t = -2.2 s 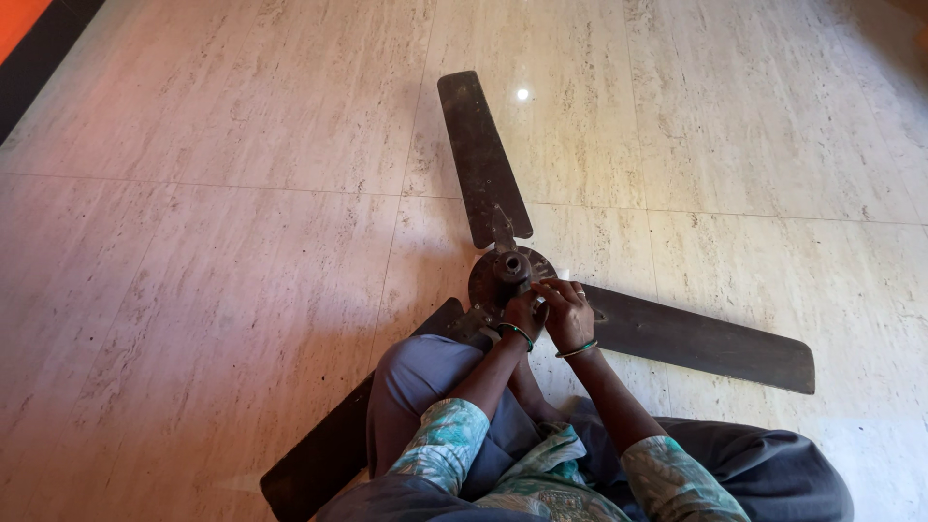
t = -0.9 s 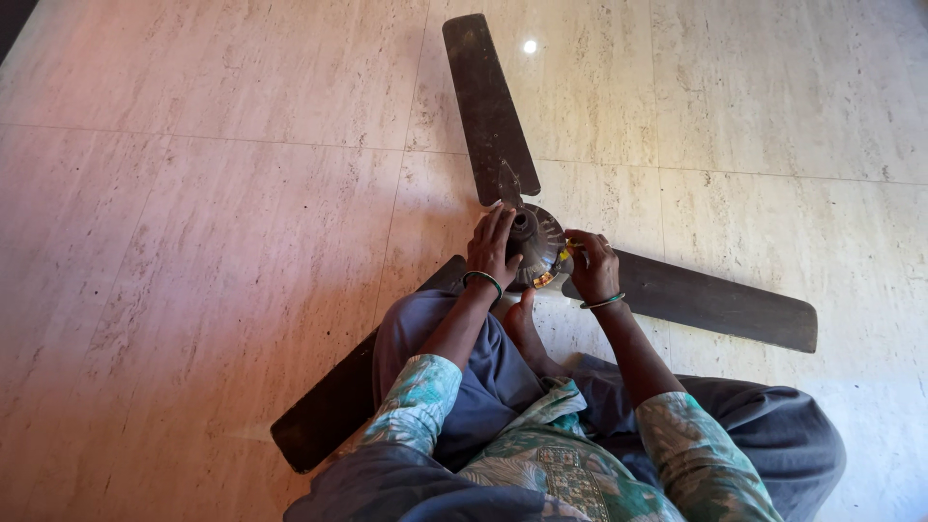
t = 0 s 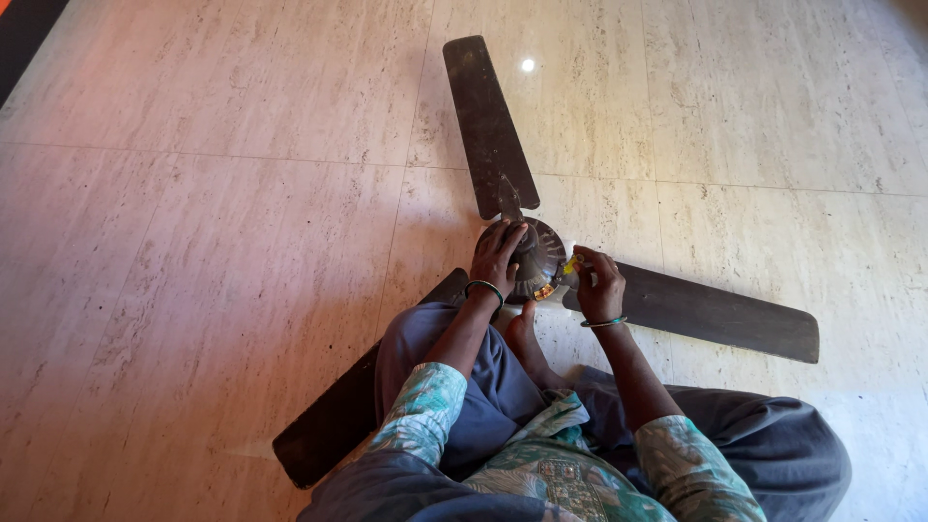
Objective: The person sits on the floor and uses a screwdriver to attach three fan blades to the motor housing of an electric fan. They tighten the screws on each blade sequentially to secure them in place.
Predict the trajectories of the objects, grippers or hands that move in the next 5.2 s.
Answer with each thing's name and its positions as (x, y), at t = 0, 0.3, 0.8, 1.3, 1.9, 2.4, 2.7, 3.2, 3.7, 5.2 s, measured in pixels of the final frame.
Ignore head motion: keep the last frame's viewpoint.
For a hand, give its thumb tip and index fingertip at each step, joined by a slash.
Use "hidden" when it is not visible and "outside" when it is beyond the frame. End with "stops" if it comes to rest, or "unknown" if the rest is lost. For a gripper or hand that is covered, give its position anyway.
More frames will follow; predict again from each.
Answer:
yellow screwdriver: (571, 265) (572, 269) (574, 266) (574, 264) (579, 262) (579, 263) (579, 261) (590, 271) (645, 316) (632, 318)
left hand: (515, 269)/(525, 223) (517, 266)/(526, 227) (554, 290)/(553, 237) (552, 288)/(554, 238) (553, 287)/(559, 243) (553, 287)/(560, 245) (553, 286)/(561, 244) (556, 283)/(568, 253) (566, 275)/(560, 266) (567, 265)/(556, 266)
right hand: (575, 264)/(572, 253) (575, 266)/(578, 256) (582, 265)/(579, 250) (581, 264)/(580, 250) (586, 262)/(581, 249) (588, 263)/(582, 250) (590, 263)/(584, 249) (608, 272)/(611, 264) (665, 308)/(671, 303) (642, 308)/(646, 302)

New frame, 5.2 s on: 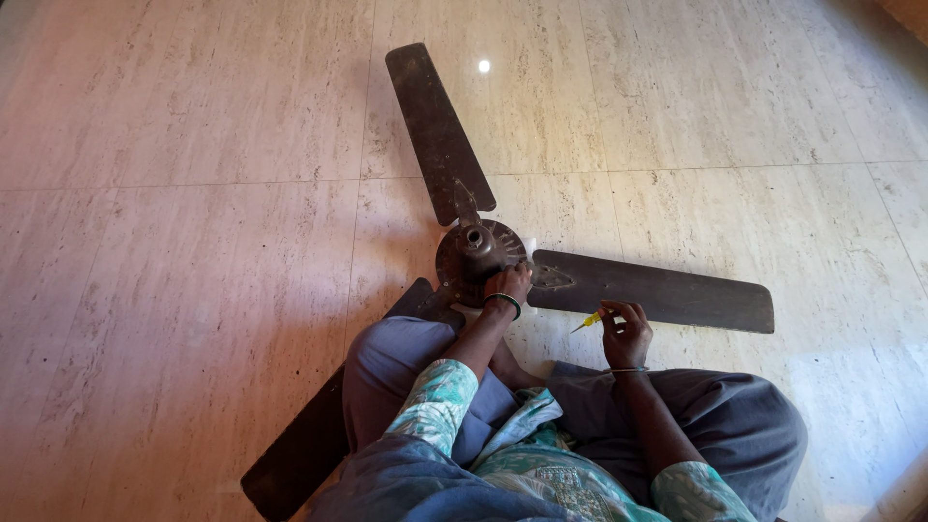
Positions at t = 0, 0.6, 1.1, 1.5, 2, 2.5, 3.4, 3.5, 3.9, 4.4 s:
yellow screwdriver: (592, 319) (586, 321) (587, 322) (588, 319) (586, 324) (595, 334) (541, 251) stops
left hand: (528, 271)/(518, 272) (492, 287)/(490, 284) (478, 303)/(479, 300) (477, 300)/(467, 276) (484, 284)/(474, 234) (476, 283)/(471, 229) (471, 285)/(467, 233) stops
right hand: (601, 308)/(604, 302) (595, 311)/(600, 304) (597, 312)/(601, 307) (598, 310)/(604, 301) (595, 316)/(601, 306) (601, 326)/(605, 313) (547, 243)/(552, 233) (544, 244)/(550, 235) stops

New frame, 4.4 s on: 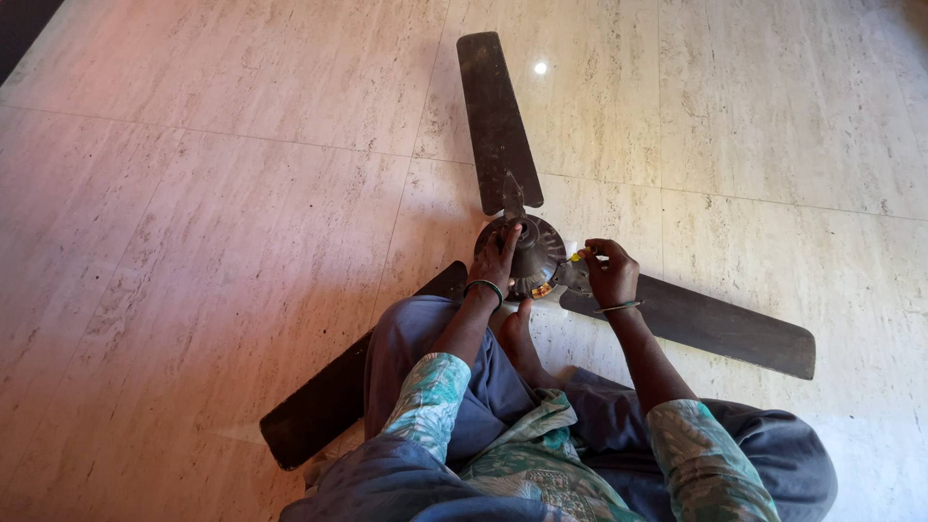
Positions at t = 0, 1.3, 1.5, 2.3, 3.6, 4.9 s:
right hand: (581, 250)/(589, 242) (582, 250)/(579, 242) (574, 252)/(567, 242) (583, 245)/(579, 234) (581, 243)/(577, 229) (588, 243)/(586, 226)

